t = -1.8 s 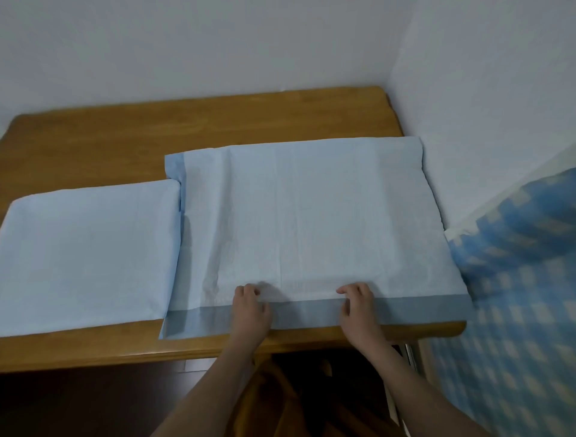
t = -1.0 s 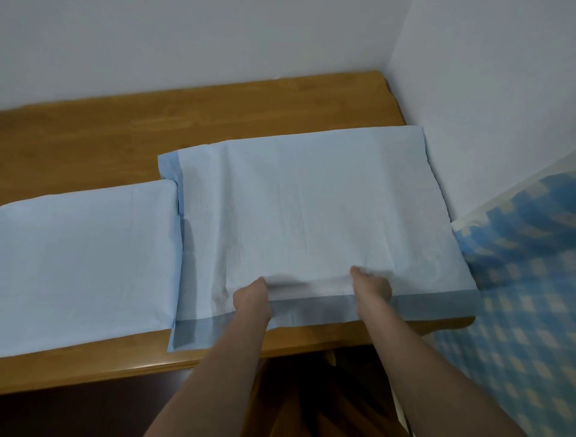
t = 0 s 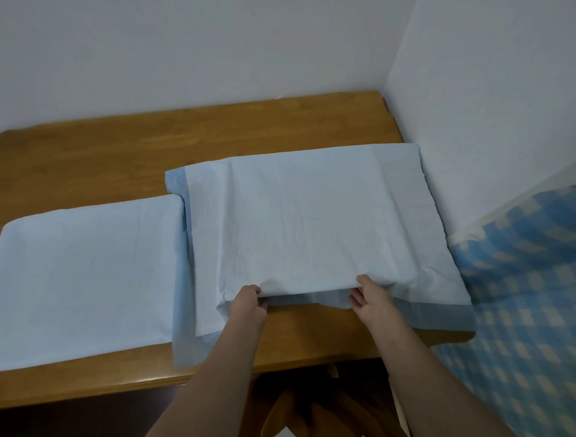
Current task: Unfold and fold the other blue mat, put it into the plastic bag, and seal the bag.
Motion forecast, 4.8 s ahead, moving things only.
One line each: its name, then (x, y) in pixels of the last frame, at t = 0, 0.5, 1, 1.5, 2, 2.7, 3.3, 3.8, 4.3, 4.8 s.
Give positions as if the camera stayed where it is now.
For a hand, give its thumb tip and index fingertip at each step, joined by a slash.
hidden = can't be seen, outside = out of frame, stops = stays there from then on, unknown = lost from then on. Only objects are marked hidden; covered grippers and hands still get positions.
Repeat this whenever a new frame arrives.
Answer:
light blue mat with darker blue border: (313, 230) (312, 229) (316, 233) (322, 232) (320, 232) (302, 237) (292, 238) (289, 240) (298, 237) (309, 234)
left hand: (261, 291)/(253, 290) (257, 295)/(241, 295) (249, 308)/(234, 302) (252, 307)/(241, 302) (203, 327)/(186, 326) (165, 321)/(166, 322) (156, 308)/(149, 320) (209, 303)/(219, 297) (274, 307)/(278, 298) (307, 297)/(314, 297)
right hand: (351, 279)/(354, 282) (355, 283)/(361, 276) (364, 286)/(376, 282) (332, 294)/(330, 304) (278, 306)/(276, 311) (261, 309)/(261, 305) (256, 307)/(258, 300) (258, 310)/(256, 323) (330, 301)/(327, 303) (379, 291)/(371, 299)

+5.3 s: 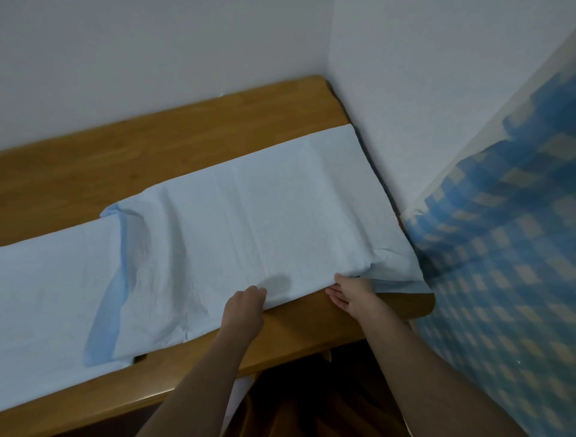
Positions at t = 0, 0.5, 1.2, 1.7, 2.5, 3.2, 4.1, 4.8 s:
light blue mat with darker blue border: (254, 234) (233, 239) (206, 246) (192, 249) (212, 246) (229, 243) (242, 239) (255, 237)
left hand: (255, 302)/(262, 303) (224, 314)/(232, 312) (191, 322)/(198, 321) (178, 323)/(188, 321) (265, 294)/(275, 285) (290, 292)/(305, 281) (308, 283)/(305, 281) (249, 296)/(239, 265)
right hand: (331, 276)/(332, 279) (304, 286)/(304, 288) (273, 295)/(275, 297) (277, 285)/(276, 302) (323, 261)/(305, 276) (348, 246)/(351, 241) (355, 250)/(361, 231) (324, 283)/(316, 252)

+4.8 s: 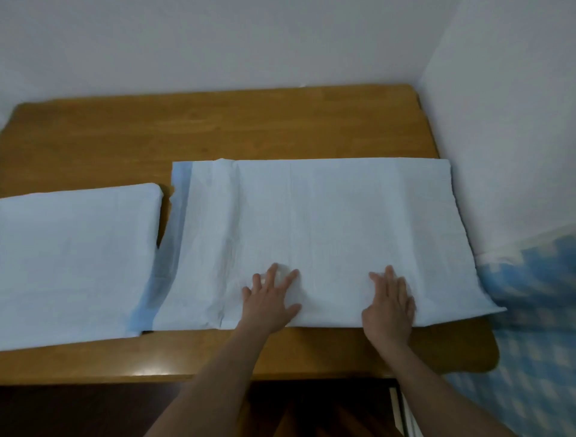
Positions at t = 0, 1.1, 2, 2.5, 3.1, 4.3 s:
light blue mat with darker blue border: (315, 241) (296, 238) (288, 230) (282, 234) (267, 249) (284, 250)
left hand: (299, 301)/(293, 266) (211, 180)/(212, 166) (207, 159)/(203, 153) (197, 232)/(196, 220) (162, 317)/(157, 329) (171, 314)/(161, 322)
right hand: (378, 308)/(375, 273) (264, 179)/(263, 168) (247, 166)/(245, 164) (206, 171)/(204, 160) (198, 169)/(198, 167) (209, 165)/(198, 165)

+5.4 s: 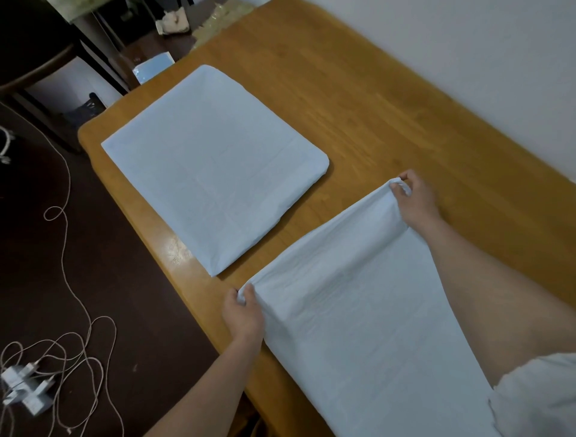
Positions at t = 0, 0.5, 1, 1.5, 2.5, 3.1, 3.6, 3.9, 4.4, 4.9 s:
light blue mat with darker blue border: (392, 351) (386, 341) (403, 342) (401, 337) (402, 337) (412, 336) (417, 356) (421, 364) (416, 368) (422, 372)
left hand: (246, 282)/(249, 292) (249, 278)/(246, 294) (254, 276)/(255, 270) (307, 237)/(301, 229) (296, 246)/(293, 250) (256, 279)/(255, 283) (257, 283)/(255, 287) (257, 288)/(258, 290) (266, 265)/(261, 292) (266, 254)/(285, 290)
right hand: (393, 181)/(395, 184) (389, 183)/(409, 189) (369, 215)/(366, 200) (389, 184)/(388, 180) (364, 207)/(367, 199) (325, 233)/(342, 211) (335, 254)/(341, 256) (308, 276)/(305, 304) (308, 283)/(304, 303) (307, 276)/(302, 295)

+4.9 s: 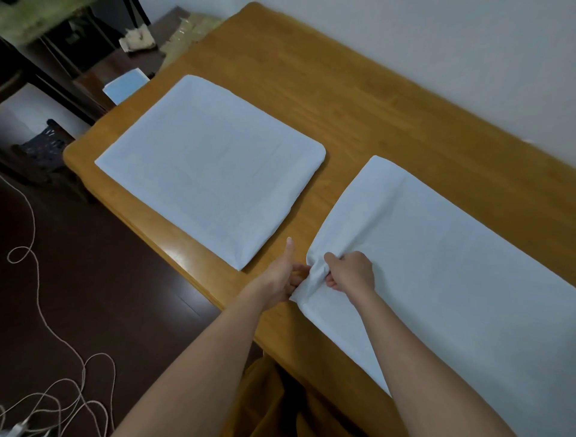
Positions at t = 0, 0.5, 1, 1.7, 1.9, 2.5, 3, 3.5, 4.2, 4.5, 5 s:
light blue mat with darker blue border: (450, 311) (456, 316) (459, 311) (449, 304) (448, 303) (457, 308) (454, 306) (441, 296) (439, 289) (442, 286) (445, 281)
left hand: (291, 239)/(310, 271) (305, 242)/(333, 276) (305, 232)/(323, 268) (331, 182)/(340, 216) (343, 179)/(352, 222) (359, 184)/(372, 223) (351, 199)/(342, 245) (340, 176)/(350, 208) (355, 155)/(369, 182) (375, 165)/(380, 181) (387, 174)/(387, 189)
right hand: (329, 254)/(327, 272) (329, 258)/(326, 276) (341, 249)/(332, 275) (358, 222)/(361, 240) (356, 220)/(361, 238) (363, 217)/(365, 233) (357, 215)/(363, 233) (348, 212)/(353, 230) (380, 192)/(371, 197) (381, 190)/(373, 193) (385, 185)/(377, 185)

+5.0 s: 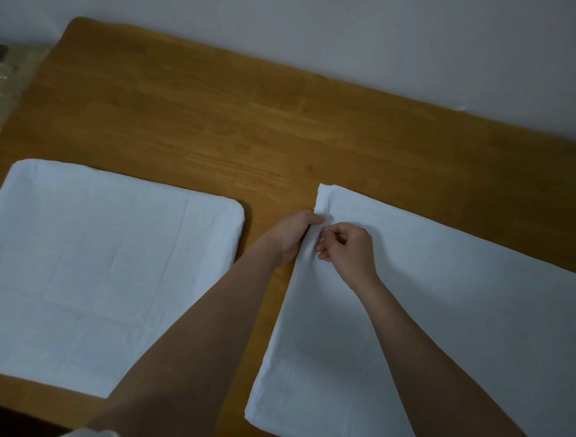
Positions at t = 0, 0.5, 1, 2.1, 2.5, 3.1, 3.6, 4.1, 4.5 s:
light blue mat with darker blue border: (432, 351) (430, 349) (428, 347) (442, 363) (449, 369) (435, 379) (426, 377) (430, 367) (436, 361)
left hand: (324, 219)/(331, 232) (302, 180)/(332, 202) (326, 181)/(334, 196) (290, 317)/(282, 308) (267, 388)/(269, 390) (261, 387)/(256, 363) (320, 402)/(334, 367) (430, 407)/(437, 367) (515, 404)/(550, 397)
right hand: (326, 231)/(318, 238) (323, 234)/(315, 236) (320, 239)/(310, 238) (305, 322)/(294, 312) (292, 391)/(274, 368) (304, 416)/(287, 378) outside/(389, 401) outside/(525, 434) outside

